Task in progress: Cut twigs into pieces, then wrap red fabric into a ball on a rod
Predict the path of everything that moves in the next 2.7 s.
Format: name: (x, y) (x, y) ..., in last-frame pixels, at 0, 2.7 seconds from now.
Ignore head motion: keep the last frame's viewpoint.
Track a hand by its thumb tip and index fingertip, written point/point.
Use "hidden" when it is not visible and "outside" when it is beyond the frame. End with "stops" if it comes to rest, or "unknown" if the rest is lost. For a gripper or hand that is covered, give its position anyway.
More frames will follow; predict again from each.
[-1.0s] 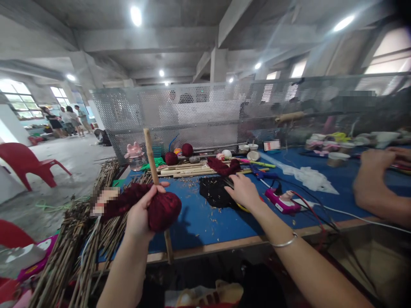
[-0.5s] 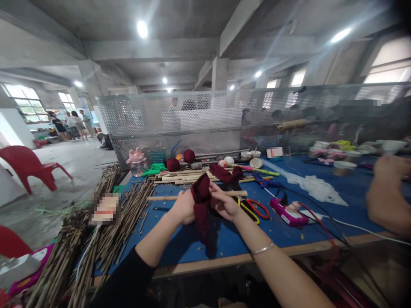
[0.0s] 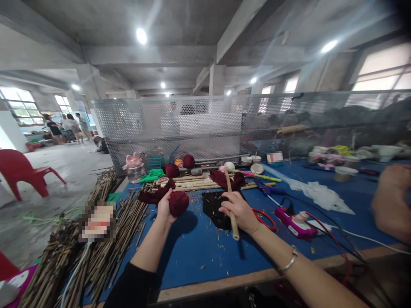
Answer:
dark red fabric ball: (177, 202) (195, 210)
bamboo rod: (231, 208) (219, 200)
left hand: (173, 189)/(177, 192) (190, 210)/(199, 213)
right hand: (220, 209)/(221, 209) (189, 197)/(187, 203)

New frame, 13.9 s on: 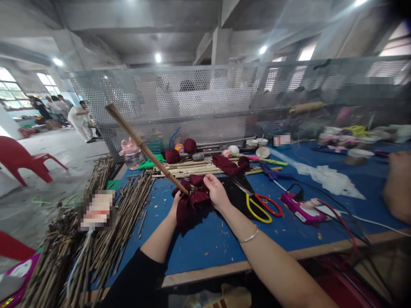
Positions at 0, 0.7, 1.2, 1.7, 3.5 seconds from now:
dark red fabric ball: (193, 204) (189, 208) (192, 209) (194, 211) (199, 193)
bamboo rod: hidden (173, 149) (176, 154) (180, 160) (214, 156)
right hand: (203, 178)/(203, 181) (197, 187)/(198, 184) (195, 192)/(198, 179) (195, 185)/(198, 190) (191, 187)/(191, 190)

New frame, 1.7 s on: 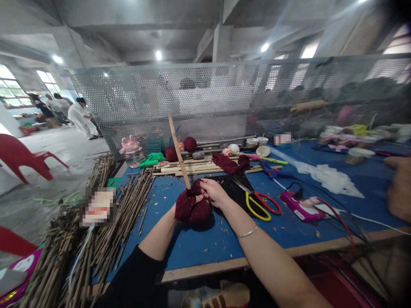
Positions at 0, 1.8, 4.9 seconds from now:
dark red fabric ball: (194, 208) (199, 191) (191, 200)
bamboo rod: (180, 157) (215, 154) (170, 157)
left hand: (206, 195)/(208, 195) (178, 167)/(184, 173) (193, 186)/(197, 187)
right hand: (195, 183)/(198, 187) (192, 185)/(191, 187) (205, 188)/(206, 197)

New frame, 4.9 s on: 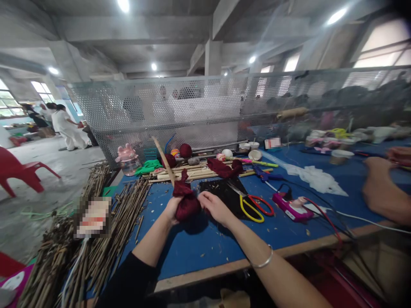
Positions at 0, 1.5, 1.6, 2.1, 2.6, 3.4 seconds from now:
dark red fabric ball: (187, 205) (182, 202) (184, 199) (186, 204) (192, 206) (200, 204)
bamboo rod: (166, 163) (151, 164) (150, 151) (181, 149) (199, 158) (211, 154)
left hand: (189, 192)/(193, 192) (184, 189)/(185, 190) (186, 195)/(185, 192) (195, 202)/(198, 200) unknown
right hand: (200, 193)/(201, 201) (188, 185)/(186, 177) (185, 213)/(182, 187) (186, 222)/(182, 214) (184, 203)/(184, 205) (186, 199)/(183, 202)

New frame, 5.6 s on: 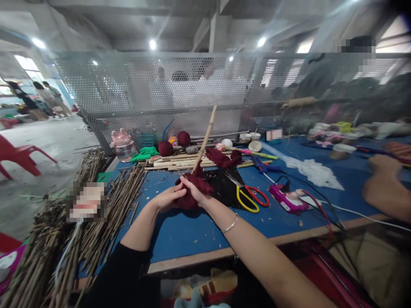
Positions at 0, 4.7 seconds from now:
bamboo rod: (205, 143) (173, 141)
blue hot glue gun: (261, 166) (262, 132)
right hand: (181, 176)/(177, 185) (262, 133)/(254, 138)

